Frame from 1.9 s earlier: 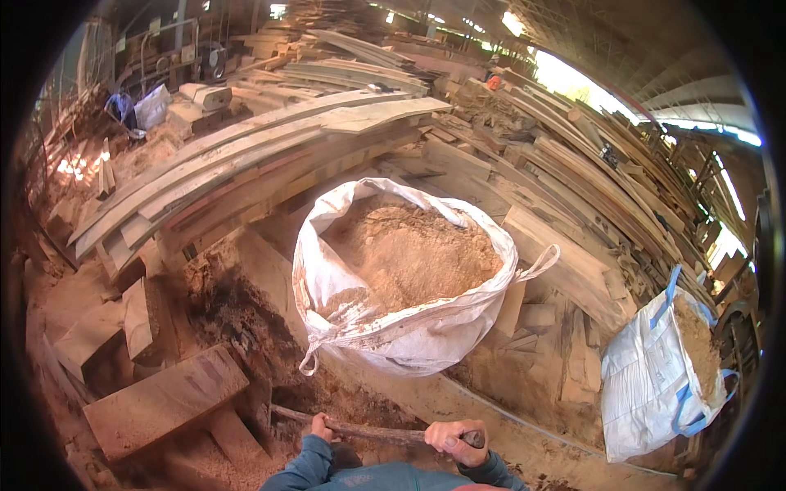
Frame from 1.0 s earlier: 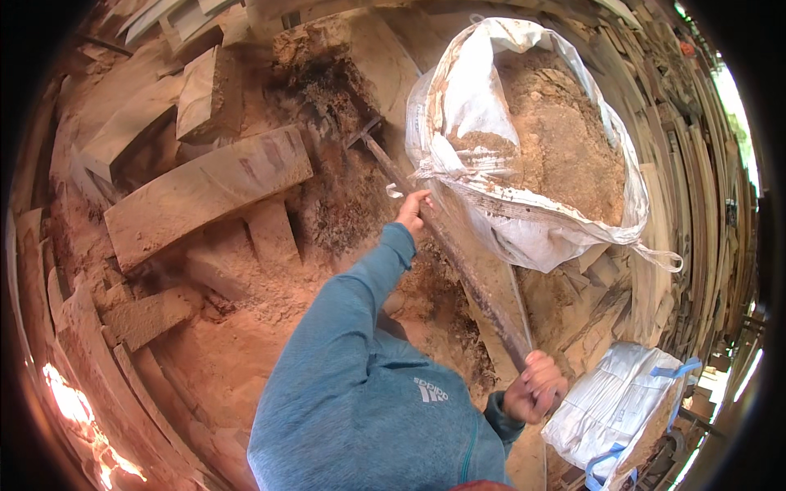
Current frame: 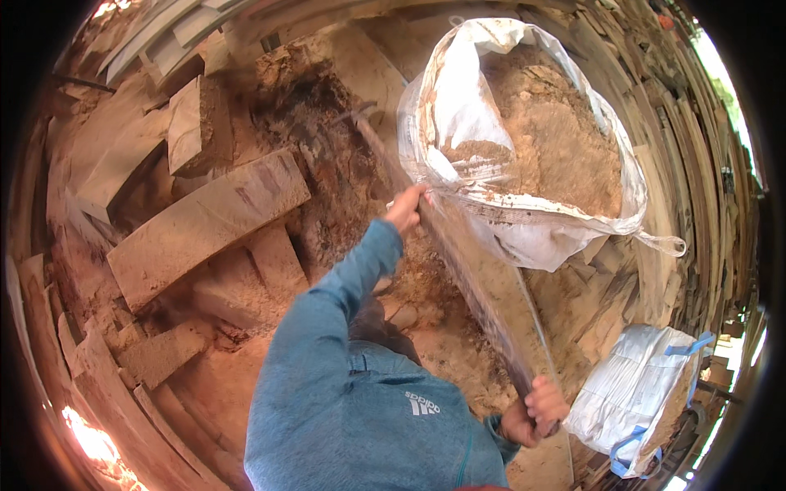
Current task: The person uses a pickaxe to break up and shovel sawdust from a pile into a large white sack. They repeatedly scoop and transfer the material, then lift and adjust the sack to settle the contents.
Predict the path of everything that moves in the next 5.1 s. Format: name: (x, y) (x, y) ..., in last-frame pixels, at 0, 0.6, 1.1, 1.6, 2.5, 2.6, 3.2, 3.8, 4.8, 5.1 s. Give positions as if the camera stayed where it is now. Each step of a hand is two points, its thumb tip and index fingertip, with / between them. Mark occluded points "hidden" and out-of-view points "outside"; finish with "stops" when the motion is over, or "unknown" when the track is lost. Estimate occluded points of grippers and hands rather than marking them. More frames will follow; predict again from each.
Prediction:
hoe with dark wooden handle: (429, 218) (453, 285) (475, 378) (451, 365) (461, 381) (460, 376) (463, 358) (488, 407) (427, 351) (469, 392)
left hand: (426, 185)/(426, 189) (439, 244)/(440, 249) (464, 344)/(463, 351) (434, 316)/(433, 319) (457, 355)/(456, 357) (456, 349)/(456, 352) (432, 296)/(428, 302) (475, 367)/(472, 372) (404, 305)/(403, 307) (445, 350)/(446, 354)
right hand: (553, 416)/(542, 418) (543, 448)/(534, 448) (556, 479)/(545, 483) (536, 459)/(529, 462) (580, 456)/(573, 460) (577, 452)/(570, 456) (545, 441)/(538, 443) (597, 479)/(589, 481) (527, 422)/(523, 421) (574, 433)/(571, 434)

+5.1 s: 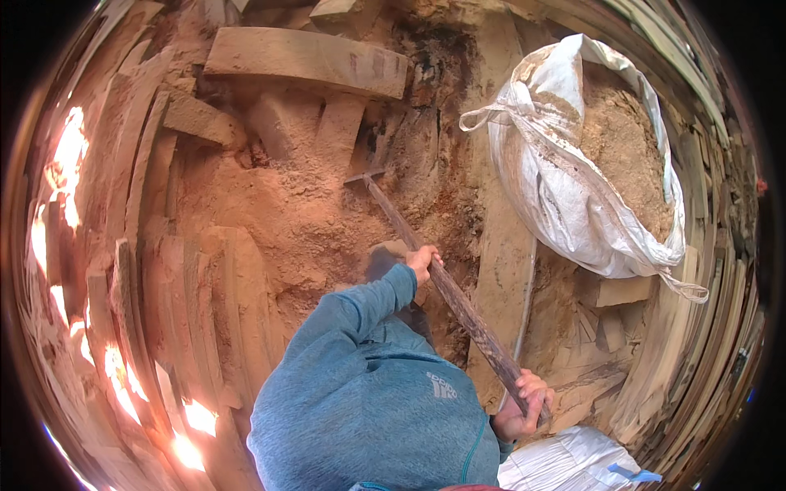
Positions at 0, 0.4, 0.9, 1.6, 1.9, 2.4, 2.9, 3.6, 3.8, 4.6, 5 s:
hoe with dark wooden handle: (440, 276) (456, 288) (434, 236) (392, 187) (373, 181) (415, 279) (393, 194) (372, 235) (363, 246) (394, 255) (312, 233)
left hand: (436, 248)/(435, 252) (457, 258)/(455, 263) (439, 212)/(439, 218) (397, 159)/(396, 165) (379, 153)/(376, 159) (415, 244)/(415, 250) (400, 160)/(399, 166) (375, 200)/(374, 207) (368, 212)/(365, 218) (402, 224)/(400, 229) (315, 204)/(315, 207)
right hand: (542, 394)/(535, 397) (577, 431)/(567, 433) (568, 357)/(553, 363) (520, 322)/(514, 325) (478, 297)/(478, 301) (581, 376)/(575, 382) (545, 329)/(538, 333) (563, 353)/(563, 356) (589, 362)/(582, 364) (642, 378)/(635, 384) (564, 307)/(562, 317)

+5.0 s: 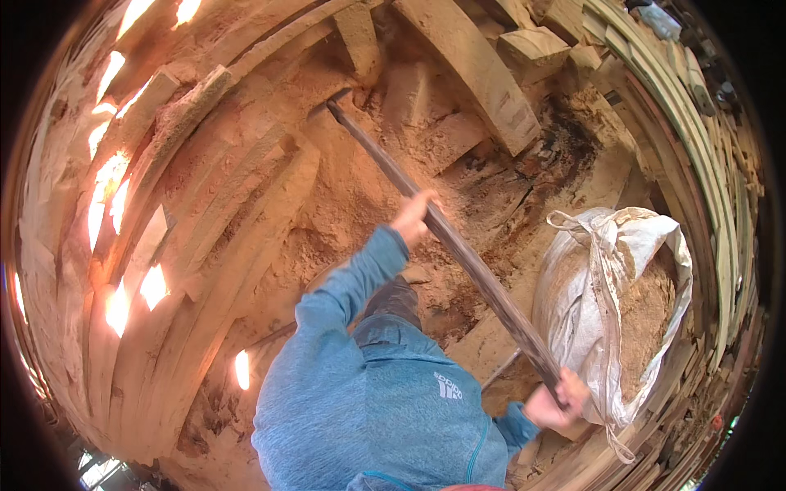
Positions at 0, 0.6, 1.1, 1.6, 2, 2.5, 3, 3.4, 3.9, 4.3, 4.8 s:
hoe with dark wooden handle: (437, 222) (444, 237) (445, 287) (435, 227) (443, 271) (436, 306) (403, 292) (400, 298) (374, 300) (414, 258) (454, 269)
left hand: (436, 195)/(434, 198) (443, 211)/(443, 215) (446, 257)/(440, 263) (435, 196)/(430, 202) (445, 241)/(441, 248) (434, 276)/(433, 282) (393, 257)/(395, 266) (394, 269)/(392, 274) (347, 279)/(349, 288) (401, 231)/(399, 241) (444, 240)/(438, 247)
right hand: (582, 398)/(573, 404) (579, 407)/(567, 415) (582, 442)/(570, 448) (575, 406)/(565, 410) (571, 432)/(558, 438) (598, 453)/(585, 458) (577, 415)/(566, 422) (629, 406)/(616, 415) (596, 300)/(590, 316) (645, 334)/(634, 350) (622, 398)/(608, 409)

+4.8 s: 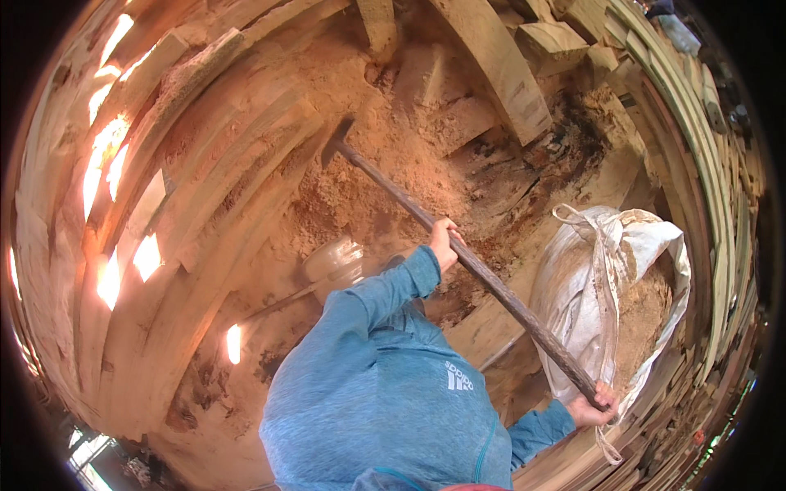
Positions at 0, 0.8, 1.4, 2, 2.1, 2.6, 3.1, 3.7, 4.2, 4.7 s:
hoe with dark wooden handle: (463, 252) (457, 271) (430, 215) (418, 170) (415, 165) (423, 128) (396, 103) (432, 120) (438, 94) (457, 152)
left hand: (453, 221)/(446, 228) (451, 244)/(448, 248) (424, 183)/(424, 189) (406, 138)/(403, 142) (400, 130)/(397, 135) (414, 106)/(413, 110) (389, 82)/(383, 86) (414, 98)/(405, 102) (429, 81)/(421, 85) (445, 126)/(443, 129)
right hand: (619, 397)/(605, 406) (580, 413)/(566, 422) (543, 364)/(534, 370) (556, 312)/(546, 319) (559, 292)/(550, 298) (648, 311)/(633, 320) (624, 275)/(611, 284) (669, 305)/(655, 316) (669, 288)/(657, 301) (646, 340)/(633, 350)

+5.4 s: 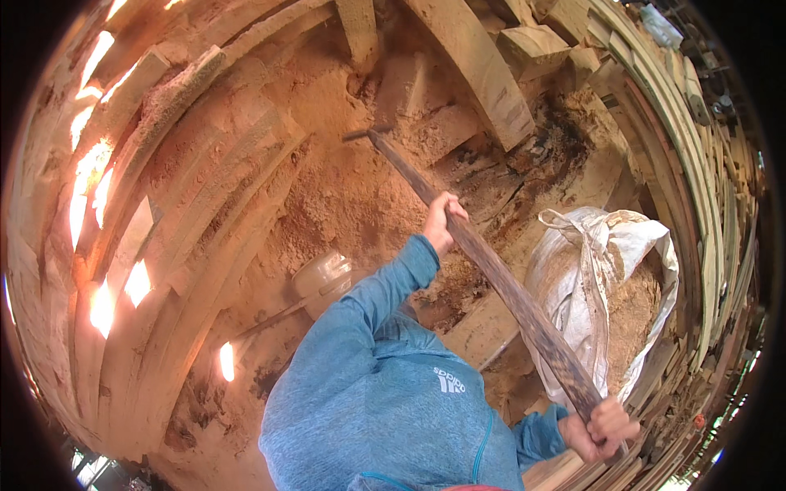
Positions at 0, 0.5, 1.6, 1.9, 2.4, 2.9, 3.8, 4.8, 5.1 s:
hoe with dark wooden handle: (459, 228) (430, 233) (438, 248) (470, 277) (446, 217) (479, 286) (444, 181) (465, 382) (462, 427)
left hand: (452, 196)/(446, 204) (420, 205)/(421, 211) (428, 220)/(428, 224) (463, 249)/(460, 253) (432, 186)/(436, 192) (473, 258)/(471, 264) (443, 157)/(438, 160) (496, 355)/(502, 362) (354, 322)/(361, 309)
right hand: (619, 430)/(609, 431) (562, 389)/(559, 391) (558, 398)/(555, 400) (607, 452)/(598, 453) (538, 347)/(534, 350) (606, 449)/(596, 453) (528, 329)/(530, 331) outside outside/(552, 486)

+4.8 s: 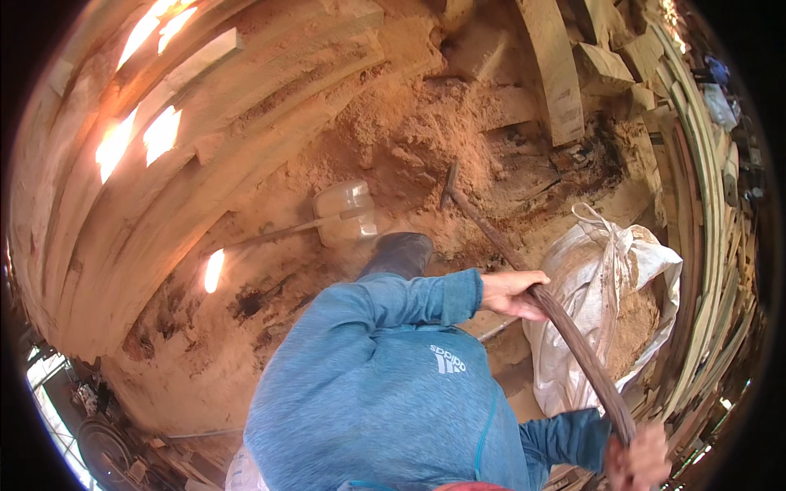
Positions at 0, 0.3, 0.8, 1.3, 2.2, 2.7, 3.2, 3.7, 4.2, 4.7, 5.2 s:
hoe with dark wooden handle: (532, 287) (538, 324) (441, 354) (270, 282) (280, 282) (309, 302) (333, 282) (330, 282) (305, 301) (290, 302) (279, 316)
shiny metal scoop shovel with wooden handle: (307, 226) (307, 226) (307, 226) (307, 226) (307, 226) (307, 226) (291, 218) (280, 231) (227, 254) (189, 293) (140, 310)
left hand: (548, 283)/(548, 296) (435, 189)/(440, 185) (339, 302)/(356, 254) (225, 335)/(198, 288) (185, 320)/(184, 310) (247, 270)/(248, 258) (290, 244)/(291, 230) (287, 261)/(283, 255) (249, 265)/(242, 266) (241, 281)/(232, 282) (197, 309)/(189, 311)
right hand: (647, 487)/(635, 476) (620, 425)/(613, 418) (478, 392)/(485, 387) (383, 249)/(389, 234) (330, 263)/(324, 268) (305, 296)/(301, 303) (299, 300)/(295, 301) (325, 278)/(322, 284) (291, 301)/(287, 314) (283, 304)/(277, 314) (279, 307)/(275, 320)

